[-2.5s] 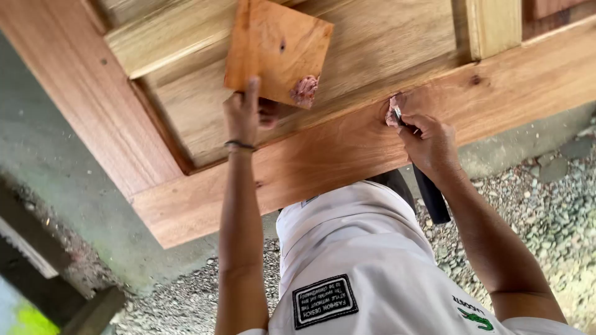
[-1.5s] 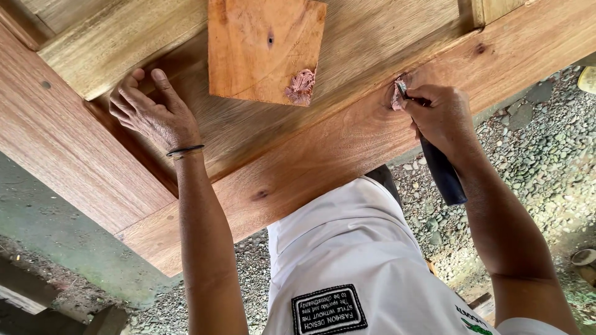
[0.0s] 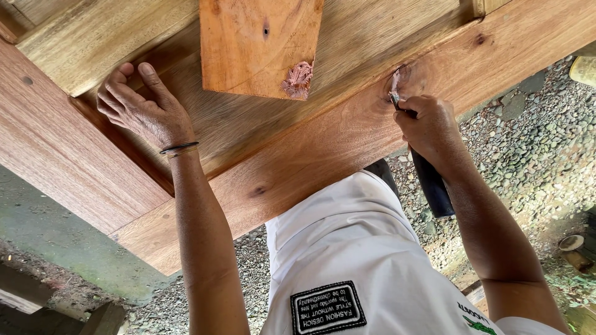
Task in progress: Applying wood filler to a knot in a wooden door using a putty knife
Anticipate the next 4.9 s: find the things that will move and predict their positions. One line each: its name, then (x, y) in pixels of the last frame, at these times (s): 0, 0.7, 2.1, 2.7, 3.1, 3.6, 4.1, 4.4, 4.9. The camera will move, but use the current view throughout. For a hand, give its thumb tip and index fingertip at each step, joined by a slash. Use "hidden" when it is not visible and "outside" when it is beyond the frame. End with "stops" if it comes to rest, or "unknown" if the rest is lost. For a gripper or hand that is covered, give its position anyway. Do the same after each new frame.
narrow putty knife with dark handle: (419, 156) (417, 162) (398, 160) (431, 169) (426, 157) (436, 144) stops
right hand: (402, 116)/(392, 116) (400, 124)/(395, 129) (392, 126)/(392, 118) (406, 129)/(401, 125) (404, 120)/(401, 115) (415, 103)/(412, 97) (414, 100)/(409, 93) (411, 106)/(405, 100) (412, 100)/(407, 91)

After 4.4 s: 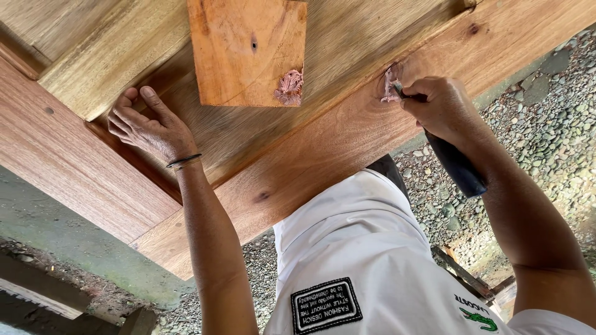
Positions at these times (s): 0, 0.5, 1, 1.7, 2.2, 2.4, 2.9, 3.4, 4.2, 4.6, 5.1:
narrow putty knife with dark handle: (436, 140) (435, 136) (440, 143) (437, 143) (437, 138) (437, 143) (438, 143) (405, 108) (464, 129) (468, 130) (479, 130)
right hand: (404, 103)/(398, 97) (405, 97)/(399, 88) (405, 108)/(403, 102) (405, 109)/(405, 100) (404, 107)/(401, 96) (405, 108)/(401, 101) (408, 110)/(401, 101) (407, 113)/(402, 109) (411, 115)/(408, 116) (416, 115)/(414, 119) (423, 116)/(423, 119)

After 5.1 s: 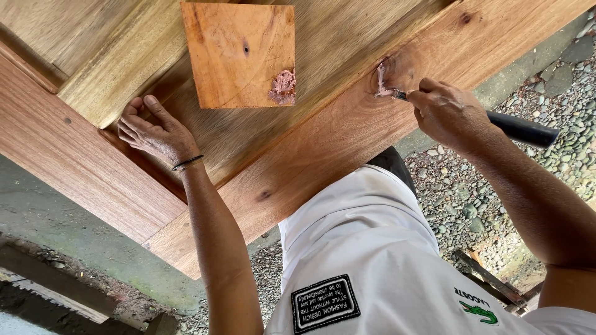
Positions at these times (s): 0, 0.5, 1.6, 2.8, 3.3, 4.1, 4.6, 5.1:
square wooden board with pink filler: (241, 55) (239, 55) (240, 27) (234, 7) (262, 21) (210, 48) (218, 51) (219, 51)
narrow putty knife with dark handle: (475, 116) (406, 118) (349, 86) (421, 50) (436, 77) (430, 136) (409, 133) (407, 126)
left hand: (145, 98)/(137, 103) (198, 88)/(171, 79) (182, 55)/(189, 58) (171, 38)/(182, 5) (208, 44)/(218, 16) (178, 64)/(171, 57) (190, 65)/(189, 71) (188, 67)/(189, 71)
right hand: (417, 107)/(418, 110) (378, 91)/(367, 80) (333, 41)/(328, 46) (420, 46)/(412, 40) (382, 87)/(376, 77) (411, 106)/(414, 86) (388, 94)/(388, 84) (384, 86)/(382, 79)

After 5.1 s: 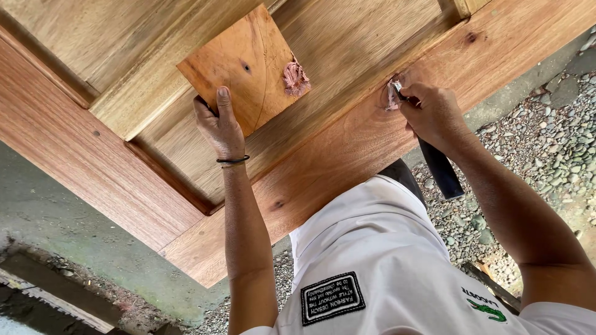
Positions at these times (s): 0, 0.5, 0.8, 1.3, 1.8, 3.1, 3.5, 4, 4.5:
narrow putty knife with dark handle: (426, 141) (437, 146) (432, 138) (435, 139) (431, 149) (422, 164) (423, 172) (424, 170) (429, 165)
right hand: (403, 103)/(401, 96) (408, 109)/(405, 102) (406, 101)/(402, 93) (409, 104)/(407, 95) (406, 114)/(402, 108) (399, 127)/(398, 121) (399, 137)/(398, 131) (395, 134)/(394, 129) (396, 129)/(394, 124)

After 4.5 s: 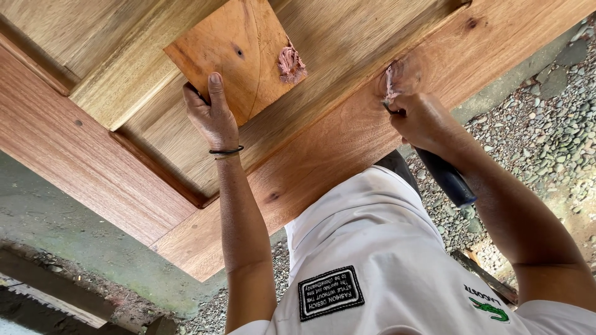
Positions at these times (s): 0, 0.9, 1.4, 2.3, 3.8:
square wooden board with pink filler: (237, 56) (256, 83) (326, 111) stops
narrow putty knife with dark handle: (426, 154) (478, 88) (476, 81) (469, 81) (453, 62)
left hand: (210, 74)/(210, 80) (242, 117)/(218, 113) (308, 167)/(284, 179) (305, 171)/(295, 177) (304, 176)/(290, 182)
right hand: (393, 117)/(390, 112) (422, 93)/(412, 83) (427, 88)/(412, 81) (420, 95)/(416, 92) (423, 86)/(405, 88)

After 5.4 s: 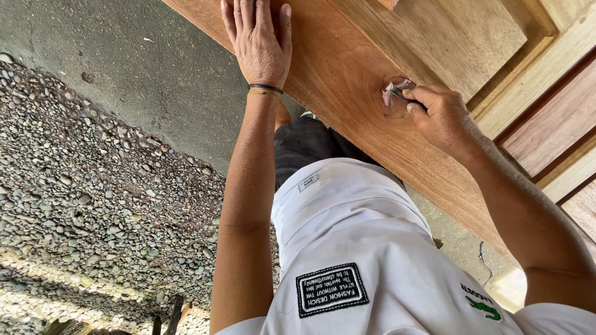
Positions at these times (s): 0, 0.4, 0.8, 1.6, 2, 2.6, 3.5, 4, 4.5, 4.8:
narrow putty knife with dark handle: (412, 100) (411, 102) (471, 131) (413, 119) (415, 120) (421, 159) (468, 163) (460, 166) stops
left hand: (286, 6)/outside (286, 6)/outside (283, 5)/outside (285, 5)/outside (284, 4)/outside (286, 4)/outside (392, 134)/(405, 98) (394, 151)/(413, 116) (389, 135)/(405, 96) (362, 58)/(355, 2)
right hand: (411, 105)/(404, 93) (411, 106)/(405, 95) (422, 117)/(417, 104) (407, 120)/(404, 112) (411, 124)/(409, 113) (399, 126)/(400, 117) (451, 130)/(454, 118) (451, 135)/(452, 124) (442, 135)/(445, 125) (451, 130)/(450, 119)

